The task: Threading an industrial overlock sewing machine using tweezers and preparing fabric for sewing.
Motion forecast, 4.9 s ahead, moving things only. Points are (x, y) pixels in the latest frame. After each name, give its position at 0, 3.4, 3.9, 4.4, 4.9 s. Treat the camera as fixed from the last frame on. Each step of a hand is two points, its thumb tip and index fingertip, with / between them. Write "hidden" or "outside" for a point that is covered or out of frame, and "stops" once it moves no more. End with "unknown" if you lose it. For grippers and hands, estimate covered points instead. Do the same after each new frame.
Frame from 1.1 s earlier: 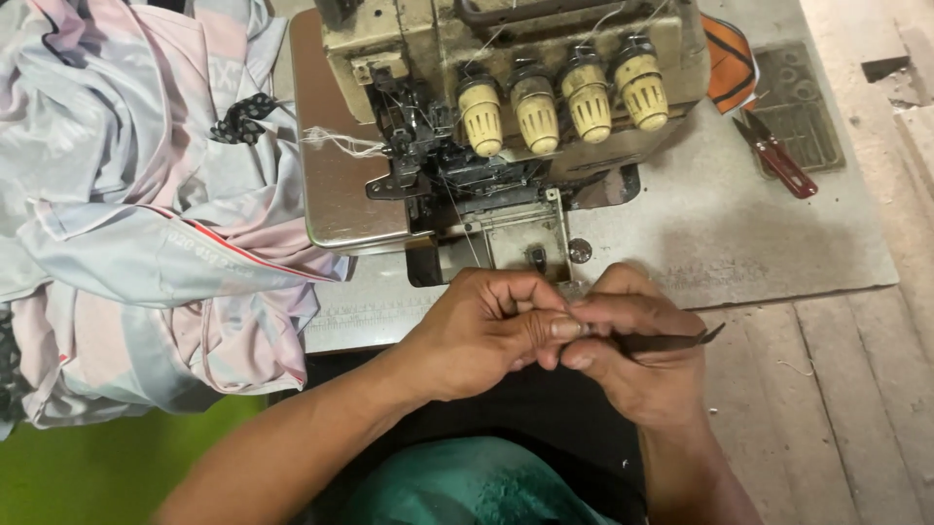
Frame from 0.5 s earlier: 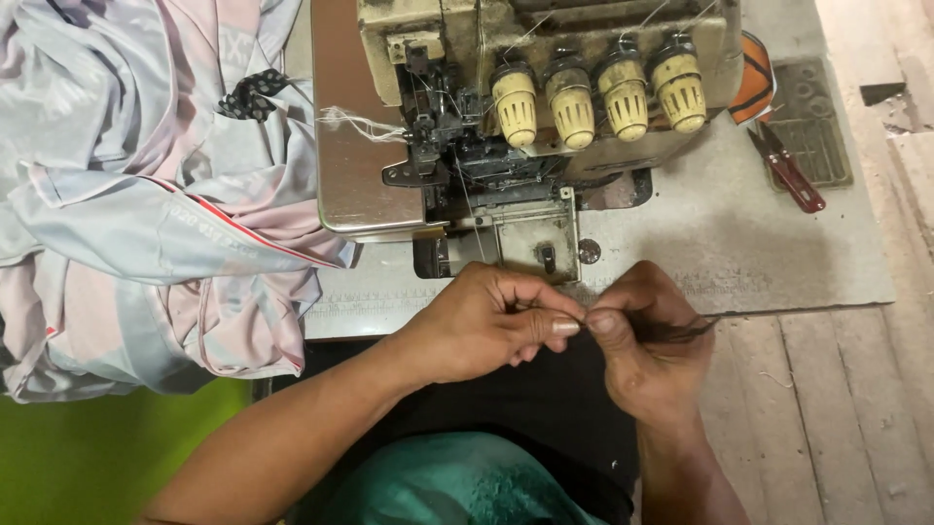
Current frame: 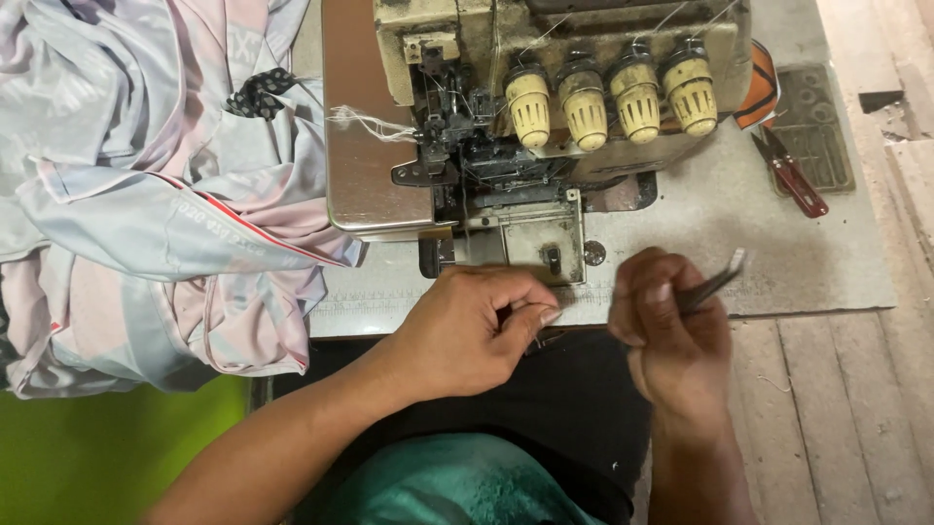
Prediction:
curved metal tweezers: (705, 289) (666, 290) (653, 310) (692, 284) (564, 270)
white sewing thread: (565, 306) (534, 326) (534, 326) (522, 278) (511, 236)
right hand: (658, 274)/(638, 296) (681, 296)/(647, 298) (656, 320)/(632, 327) (687, 288)/(661, 314) (572, 295)/(580, 279)

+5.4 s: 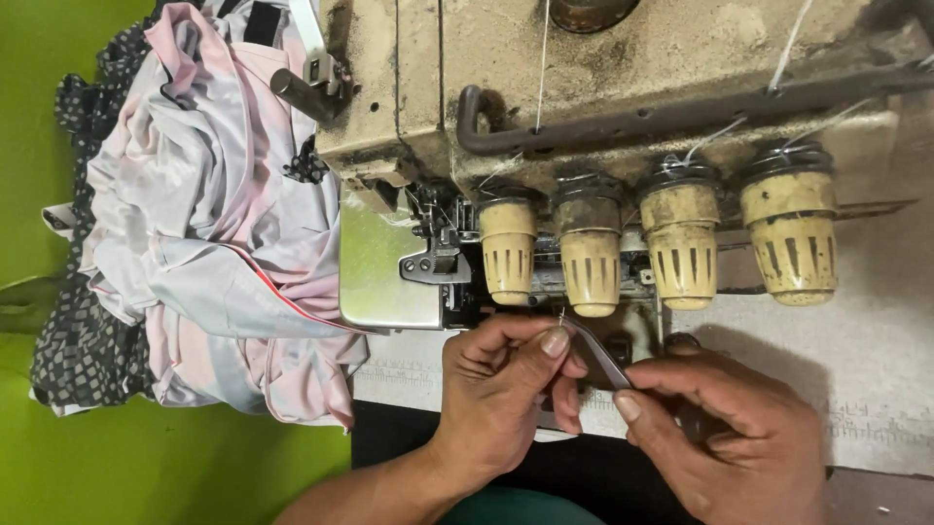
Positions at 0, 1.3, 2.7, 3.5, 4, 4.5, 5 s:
curved metal tweezers: (607, 365) (511, 275) hidden (536, 287) stops
left hand: (559, 348)/(566, 331) (463, 394)/(469, 359) (481, 393)/(489, 364) (488, 388)/(497, 363) stops
right hand: (617, 392)/(617, 373) (569, 328)/(569, 315) (560, 318)/(547, 295) (555, 316)/(558, 309) (548, 314)/(553, 301) (548, 309)/(556, 310) (547, 313)/(550, 294)

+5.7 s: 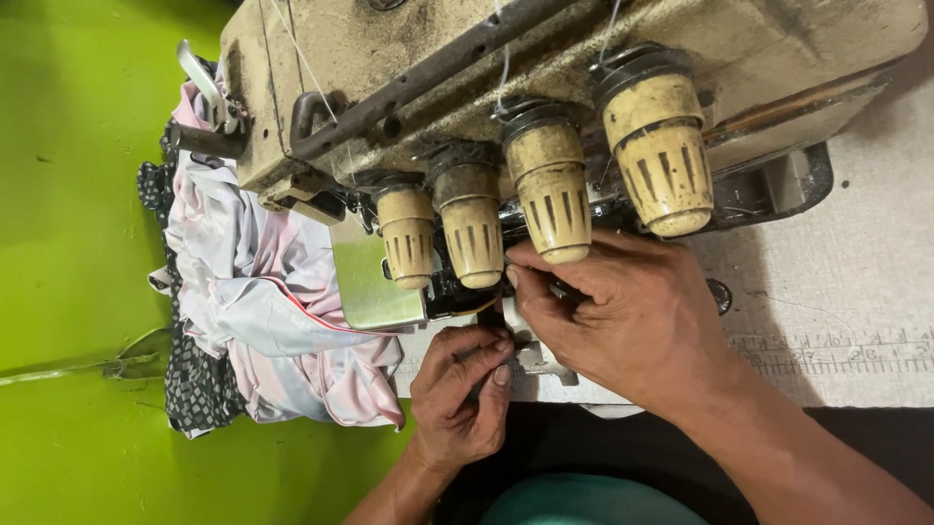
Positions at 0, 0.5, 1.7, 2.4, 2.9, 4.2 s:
left hand: (500, 367)/(506, 344) (501, 367)/(506, 344) (499, 367)/(511, 346) (499, 368)/(510, 348) (500, 367)/(510, 347) (468, 362)/(479, 355)
right hand: (518, 282)/(520, 256) (515, 286)/(519, 255) (524, 283)/(526, 254) (520, 284)/(525, 259) (517, 279)/(522, 257) (536, 292)/(522, 264)

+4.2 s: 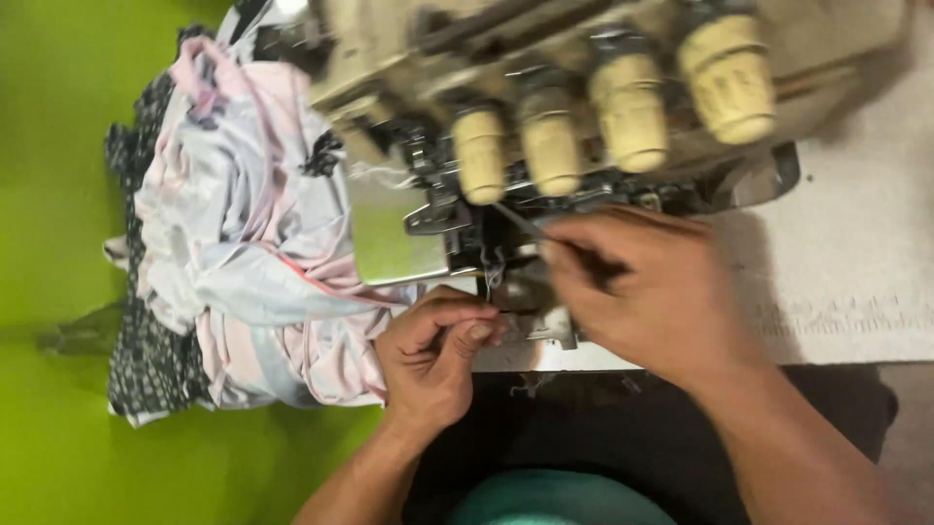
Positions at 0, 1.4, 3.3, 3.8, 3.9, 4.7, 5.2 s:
curved metal tweezers: (522, 223) hidden hidden hidden hidden (643, 322) (625, 328)
white sewing thread: (490, 280) hidden (593, 415) (593, 415) (593, 415) (605, 316) (601, 308)
left hand: (484, 319)/(493, 315) (535, 346)/(536, 345) (321, 328)/(357, 329) unknown
right hand: (553, 255)/(540, 230) (529, 256)/(520, 230) unknown

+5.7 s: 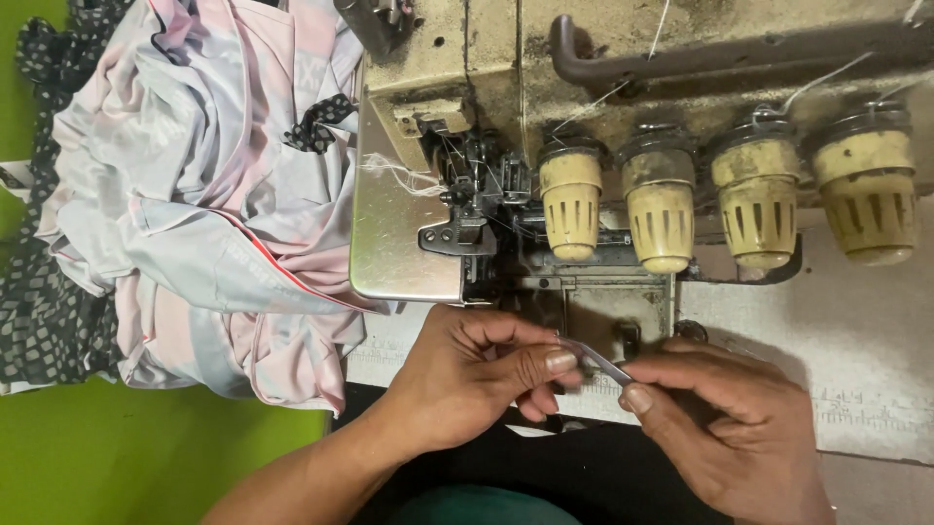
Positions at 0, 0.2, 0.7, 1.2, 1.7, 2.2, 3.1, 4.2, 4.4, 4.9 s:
curved metal tweezers: (609, 367) (606, 332) (559, 270) (521, 241) hidden hidden hidden hidden hidden (552, 362)
white sewing thread: (562, 334) (546, 303) hidden hidden hidden hidden hidden hidden hidden (498, 298)
left hand: (567, 359)/(577, 354) (528, 369)/(540, 311) (496, 379)/(511, 352) (500, 373)/(516, 358) (500, 373)/(516, 357) (502, 373)/(515, 357) (500, 376)/(513, 359) (504, 378)/(515, 360) (494, 379)/(504, 359) (501, 359)/(501, 296)
right hand: (621, 389)/(615, 363) (629, 367)/(619, 335) (580, 298)/(613, 342) (574, 295)/(573, 265) (576, 288)/(562, 270) (561, 293)/(551, 279) (548, 326)/(542, 344) (565, 300)/(557, 273) (564, 305)/(559, 270) (581, 397)/(582, 367)

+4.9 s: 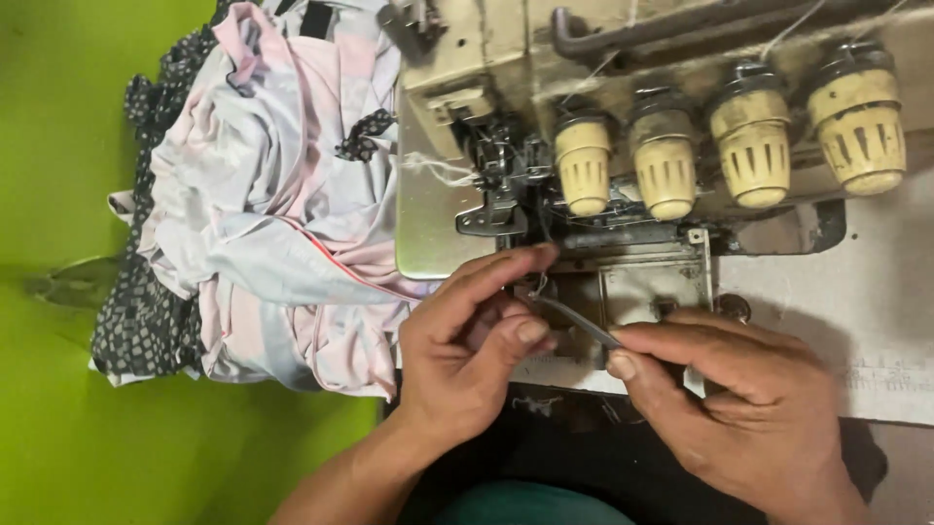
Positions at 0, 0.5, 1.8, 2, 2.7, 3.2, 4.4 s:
curved metal tweezers: (587, 327) (656, 317) (721, 344) (717, 336) (728, 294) (658, 326) (596, 236)
white sewing thread: (537, 289) (574, 309) (599, 335) (600, 330) (589, 327) (575, 293) (550, 255)
left hand: (536, 319)/(533, 263) (563, 313)/(571, 308) (601, 339)/(598, 363) (601, 346)/(603, 364) (575, 341)/(585, 342) (573, 315)/(579, 315) (498, 356)/(512, 338)
right hand: (616, 359)/(615, 330) (675, 355)/(657, 332) (603, 339)/(604, 315) (598, 321)/(609, 326) (671, 301)/(652, 341) (677, 359)/(660, 346) (624, 253)/(614, 242)

